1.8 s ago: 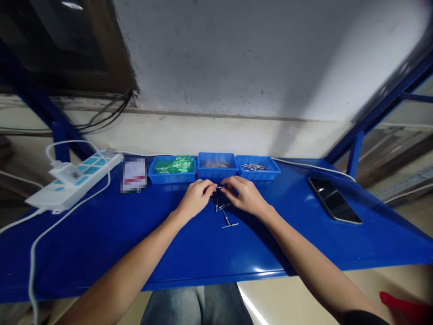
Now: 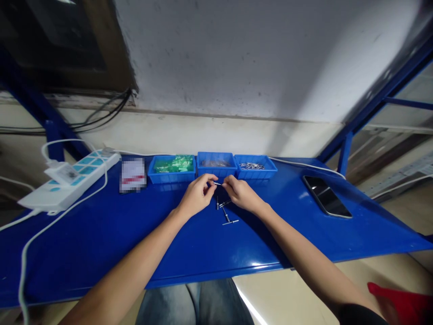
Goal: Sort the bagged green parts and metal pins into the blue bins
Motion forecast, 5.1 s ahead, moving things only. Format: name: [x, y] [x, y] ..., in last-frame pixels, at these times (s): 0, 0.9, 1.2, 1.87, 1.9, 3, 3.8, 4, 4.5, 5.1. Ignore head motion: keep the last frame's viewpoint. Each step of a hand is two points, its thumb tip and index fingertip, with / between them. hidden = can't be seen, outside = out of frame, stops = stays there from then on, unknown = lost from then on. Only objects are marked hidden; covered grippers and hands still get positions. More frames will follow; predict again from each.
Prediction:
metal pin: [219, 184] [241, 166] [247, 165] hidden hidden hidden hidden hidden hidden hidden
metal pin: [217, 203] [217, 203] [221, 208] [217, 189] [217, 189] [241, 170] hidden hidden hidden hidden
metal pin: [224, 204] [224, 204] [224, 204] [224, 204] [224, 204] [224, 200] [218, 184] [218, 183] [245, 167] hidden
metal pin: [226, 216] [226, 216] [226, 216] [226, 216] [226, 216] [226, 216] [226, 216] [226, 216] [225, 207] [219, 195]
left hand: [215, 185]/[217, 180] [215, 193]/[222, 192] [217, 201]/[217, 203] [211, 185]/[215, 185] [212, 185]/[216, 185] [220, 199]/[220, 201] [213, 183]/[214, 185] [214, 184]/[216, 188] [220, 199]/[220, 200] [217, 186]/[215, 194]
right hand: [224, 186]/[223, 187] [246, 168]/[244, 170] [246, 168]/[247, 164] [221, 192]/[219, 190] [222, 190]/[220, 190] [240, 174]/[239, 170] [222, 185]/[222, 190] [225, 184]/[224, 188] [247, 168]/[246, 164] [220, 190]/[220, 191]

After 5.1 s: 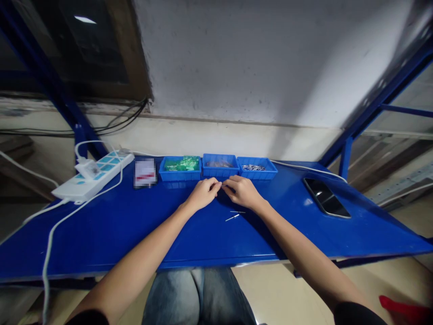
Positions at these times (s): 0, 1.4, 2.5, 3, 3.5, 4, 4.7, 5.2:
metal pin: [222, 186] [217, 163] hidden hidden hidden hidden hidden hidden
metal pin: [232, 218] [232, 218] [221, 195] [216, 180] [217, 185] [217, 183] stops
left hand: [220, 183]/[219, 191] [217, 179]/[216, 193] [217, 192]/[218, 194] [214, 184]/[215, 183] [209, 189]/[215, 190] [209, 183]/[215, 185] [214, 186]/[216, 189] [215, 186]/[217, 189]
right hand: [223, 187]/[223, 189] [227, 184]/[224, 185] [233, 197]/[222, 195] [223, 182]/[216, 178] [228, 190]/[215, 187] [224, 186]/[219, 183] [224, 186]/[225, 191] [240, 187]/[231, 179]

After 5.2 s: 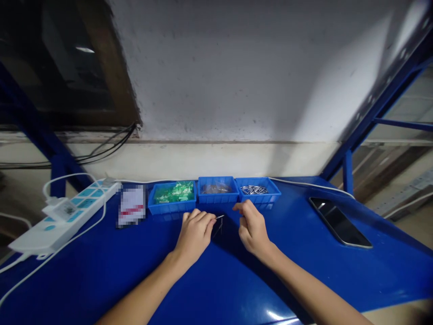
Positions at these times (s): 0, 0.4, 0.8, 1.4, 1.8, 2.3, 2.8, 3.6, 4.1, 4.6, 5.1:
metal pin: [220, 217] [221, 219] [220, 218] [219, 219] [220, 218] [218, 219] [219, 221] [216, 223] [219, 221] [264, 193] hidden
left hand: [214, 219]/[217, 222] [214, 220]/[218, 222] [215, 218]/[217, 220] [212, 216]/[214, 224] [214, 217]/[216, 220] [212, 215]/[213, 221] [213, 216]/[213, 226] [212, 214]/[211, 225] [214, 218]/[216, 224] [219, 228]/[217, 227] [214, 216]/[211, 225]
right hand: [243, 220]/[232, 212] [227, 221]/[222, 221] [225, 218]/[224, 220] [225, 219]/[223, 221] [226, 218]/[225, 224] [226, 219]/[225, 224] [226, 219]/[224, 223] [221, 224]/[222, 226] [224, 221]/[223, 223] [265, 192]/[265, 193] [223, 223]/[222, 220]

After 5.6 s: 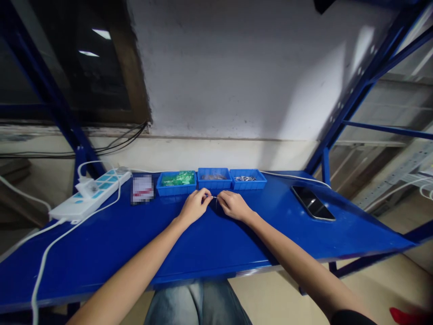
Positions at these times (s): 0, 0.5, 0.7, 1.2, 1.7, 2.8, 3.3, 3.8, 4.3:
blue plastic bin: [214, 178] [214, 178] [214, 178] [214, 178] [214, 178] [214, 178] [214, 178] [216, 179] [220, 188]
clear bags of small brownish parts: [214, 177] [214, 177] [214, 177] [214, 177] [214, 177] [214, 177] [214, 177] [214, 178] [218, 189]
metal pin: [214, 197] [214, 198] [215, 197] [237, 179] hidden hidden hidden hidden hidden
metal pin: [216, 205] [216, 205] [216, 205] [216, 205] [216, 202] [215, 195] [238, 179] hidden hidden
left hand: [211, 197]/[211, 199] [211, 196]/[211, 199] [212, 198]/[212, 199] [216, 201]/[213, 203] [214, 203]/[213, 205] [212, 196]/[213, 200] [211, 194]/[213, 200] [228, 185]/[226, 187] [216, 201]/[215, 195]
right hand: [219, 200]/[218, 202] [218, 199]/[217, 200] [218, 198]/[217, 199] [238, 180]/[237, 182] [219, 201]/[218, 200] [219, 197]/[218, 197] [240, 179]/[241, 178] [256, 182]/[255, 186] [263, 182]/[260, 179]

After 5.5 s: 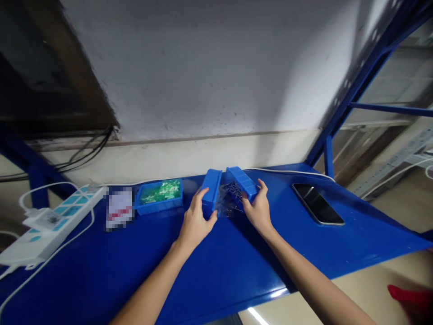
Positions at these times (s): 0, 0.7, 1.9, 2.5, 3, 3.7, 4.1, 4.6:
blue plastic bin: [211, 190] [199, 182] [207, 174] [208, 177] [209, 177] [206, 179] [205, 178] [203, 173]
blue plastic bin: [242, 183] [240, 182] [259, 175] [252, 171] [244, 172] [240, 177] [240, 178] [240, 172]
bagged green parts: [161, 192] [161, 192] [161, 192] [161, 192] [161, 192] [161, 192] [161, 192] [149, 194]
clear bags of small brownish parts: [222, 202] [215, 206] [215, 206] [215, 206] [207, 204] stops
pile of metal pins: [233, 196] [234, 199] [235, 201] [235, 201] [242, 196] [237, 173] stops
left hand: [213, 210]/[209, 189] [199, 198]/[194, 180] [194, 182]/[188, 175] [212, 181]/[206, 173] [243, 199]/[237, 192] [208, 194]/[224, 185] [217, 188]/[223, 178] [188, 180]/[192, 173]
right hand: [244, 194]/[258, 179] [250, 195]/[258, 173] [276, 182]/[275, 169] [265, 165]/[269, 164] [260, 166]/[258, 165] [253, 174]/[255, 168] [253, 174]/[255, 168] [227, 195]/[225, 193]

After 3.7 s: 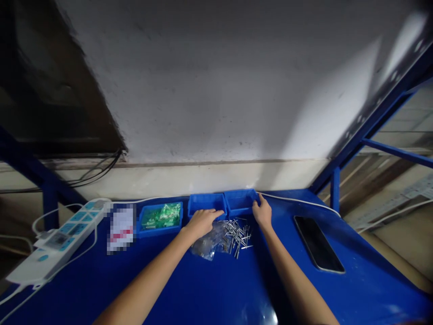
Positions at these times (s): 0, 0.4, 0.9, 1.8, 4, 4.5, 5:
blue plastic bin: [160, 218] [160, 218] [155, 218] [163, 237] [180, 227] [166, 206] [165, 205]
bagged green parts: [162, 216] [162, 216] [151, 218] [162, 235] [207, 256] [203, 255] [201, 253]
left hand: [208, 221]/[224, 212] [217, 217]/[224, 205] [189, 214]/[193, 204] [150, 254]/[146, 214] [184, 242]/[182, 206] [167, 219]/[151, 186] [151, 222]/[142, 208]
right hand: [255, 200]/[258, 193] [255, 201]/[258, 194] [227, 227]/[225, 222] [203, 254]/[208, 229] [226, 232]/[228, 216] [227, 243]/[226, 219] [202, 248]/[210, 232]

